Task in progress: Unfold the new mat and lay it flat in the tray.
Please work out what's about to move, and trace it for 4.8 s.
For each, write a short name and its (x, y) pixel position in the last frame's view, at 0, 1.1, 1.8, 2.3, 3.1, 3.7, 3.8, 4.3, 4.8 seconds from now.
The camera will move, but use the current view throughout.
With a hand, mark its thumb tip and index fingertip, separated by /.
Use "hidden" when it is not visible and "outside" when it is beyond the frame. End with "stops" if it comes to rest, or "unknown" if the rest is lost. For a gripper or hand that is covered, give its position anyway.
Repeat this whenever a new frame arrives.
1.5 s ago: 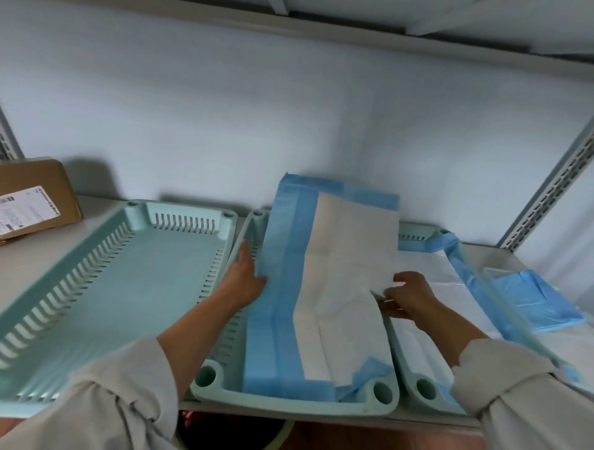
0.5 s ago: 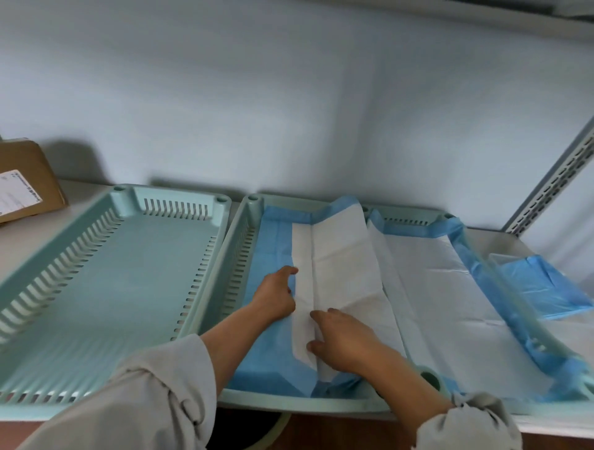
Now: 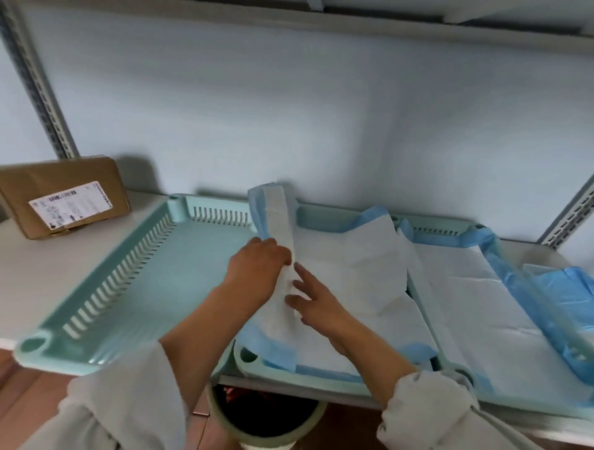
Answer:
white mat with blue border: (329, 288) (325, 285) (329, 286) (334, 274) (259, 293) (267, 307) (268, 304) (270, 302) (279, 268)
left hand: (274, 260)/(290, 250) (346, 334)/(349, 315) (325, 307)/(319, 315) (327, 248)/(318, 246) (255, 236)/(257, 235) (288, 319)/(287, 273) (285, 319)/(285, 283) (269, 298)/(268, 280) (285, 222)/(301, 227)
right hand: (286, 291)/(291, 262) (373, 345)/(369, 335) (338, 334)/(342, 330) (316, 283)/(316, 285) (337, 268)/(322, 247) (308, 287)/(316, 306) (338, 282)/(349, 286) (355, 275)/(353, 265) (331, 308)/(328, 294)

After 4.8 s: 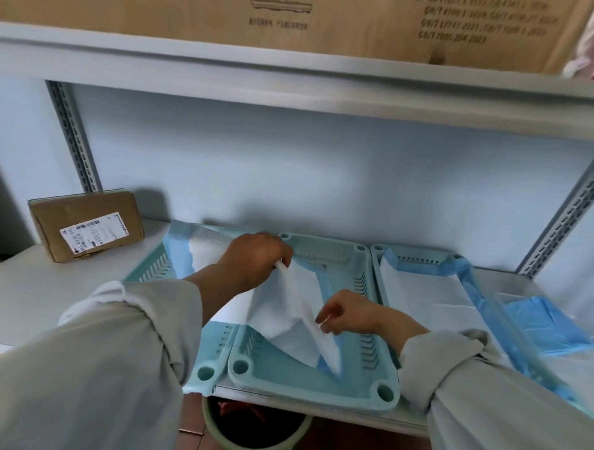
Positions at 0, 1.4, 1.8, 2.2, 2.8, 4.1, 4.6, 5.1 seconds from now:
white mat with blue border: (271, 292) (330, 312) (323, 328) (327, 319) (332, 327) (355, 321) (349, 321) (341, 319)
left hand: (276, 254)/(290, 258) (291, 346)/(305, 313) (292, 340)/(308, 341) (373, 338)/(375, 322) (414, 371)/(385, 338) (329, 346)/(346, 331) (323, 342)/(330, 320) (315, 338)/(335, 320)
right hand: (314, 328)/(313, 316) (360, 350)/(353, 342) (377, 333)/(380, 336) (392, 346)/(405, 338) (384, 338)/(381, 336) (413, 338)/(435, 324) (415, 314)/(415, 315) (386, 333)/(394, 333)

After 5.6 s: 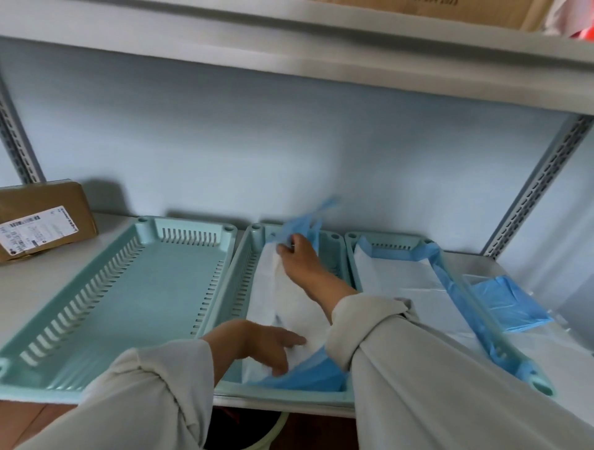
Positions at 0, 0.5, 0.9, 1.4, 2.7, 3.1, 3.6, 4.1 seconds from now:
white mat with blue border: (292, 306) (288, 301) (284, 304) (274, 309) (262, 305) (256, 309) (292, 298) (299, 297)
left hand: (275, 367)/(301, 339) (281, 268)/(273, 259) (287, 240)/(275, 251) (233, 272)/(234, 263) (221, 230)/(232, 210) (220, 239)/(233, 218) (272, 235)/(279, 242) (303, 239)/(313, 228)
right hand: (282, 244)/(285, 248) (309, 262)/(309, 265) (285, 261)/(270, 259) (292, 310)/(293, 312) (307, 303)/(305, 292) (311, 310)/(311, 307) (326, 242)/(321, 241) (319, 250)/(308, 246)

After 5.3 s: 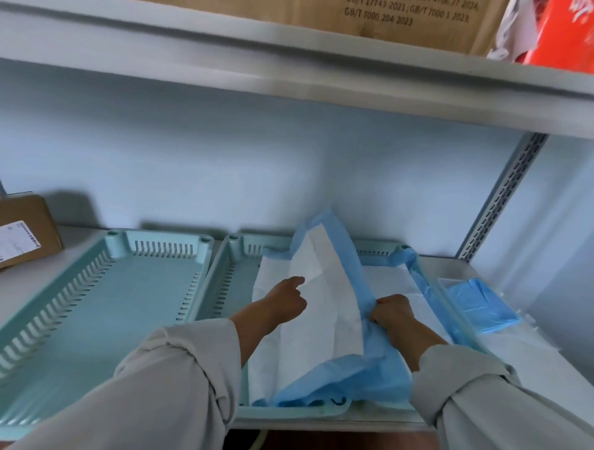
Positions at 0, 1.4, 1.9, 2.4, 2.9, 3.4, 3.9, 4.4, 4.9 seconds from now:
white mat with blue border: (317, 320) (335, 323) (335, 320) (330, 319) (315, 306) (314, 327) (307, 333) (302, 337) (273, 307)
left hand: (301, 300)/(302, 277) (385, 370)/(368, 361) (409, 361)/(396, 359) (352, 379)/(353, 339) (286, 352)/(288, 334) (240, 379)/(250, 364) (257, 346)/(244, 326) (251, 335)/(237, 330) (215, 279)/(215, 259)
right hand: (370, 317)/(369, 318) (396, 354)/(395, 352) (398, 343)/(396, 353) (392, 340)/(400, 342) (355, 318)/(360, 312) (388, 375)/(388, 364) (354, 324)/(369, 314) (360, 304)/(368, 305) (338, 296)/(335, 299)

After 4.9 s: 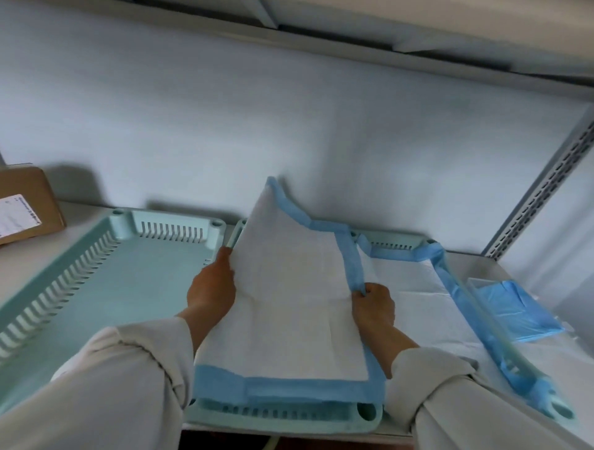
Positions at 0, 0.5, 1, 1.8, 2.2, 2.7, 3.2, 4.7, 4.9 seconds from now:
white mat with blue border: (290, 302) (291, 318) (287, 320) (284, 322) (285, 323) (284, 307) stops
left hand: (226, 269)/(227, 245) (228, 304)/(235, 290) (241, 332)/(255, 316) (233, 369)/(240, 334) (266, 334)/(247, 290) (278, 293)/(250, 255) (277, 274)/(257, 242) (228, 397)/(233, 374) (255, 388)/(247, 378)
right hand: (361, 293)/(357, 296) (348, 315)/(347, 315) (324, 328)/(314, 311) (319, 351)/(314, 342) (299, 336)/(309, 313) (283, 293)/(295, 272) (274, 275)/(283, 254) (322, 407)/(309, 364) (326, 394)/(323, 384)

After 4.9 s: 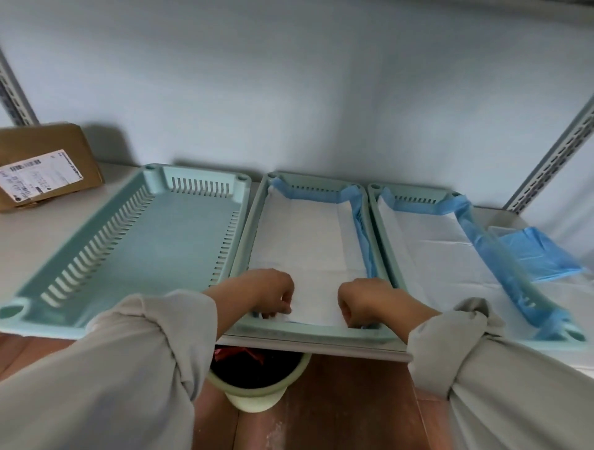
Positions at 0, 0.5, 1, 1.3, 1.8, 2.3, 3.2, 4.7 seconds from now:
white mat with blue border: (309, 251) (308, 251) (311, 238) stops
folded blue mat: (538, 253) (538, 253) (538, 253) (538, 253) (538, 253) (538, 253) (513, 243) (322, 217)
left hand: (291, 311)/(283, 305) (321, 310)/(303, 307) (322, 316)/(329, 302) (346, 275)/(350, 266) (416, 257)/(421, 246) (450, 269)/(452, 251) (464, 283)/(455, 256) (348, 225)/(313, 213)
right hand: (354, 318)/(350, 311) (324, 315)/(342, 315) (353, 345)/(346, 322) (365, 265)/(364, 257) (440, 271)/(437, 260) (483, 260)/(475, 251) (551, 254)/(549, 240) (344, 211)/(333, 215)

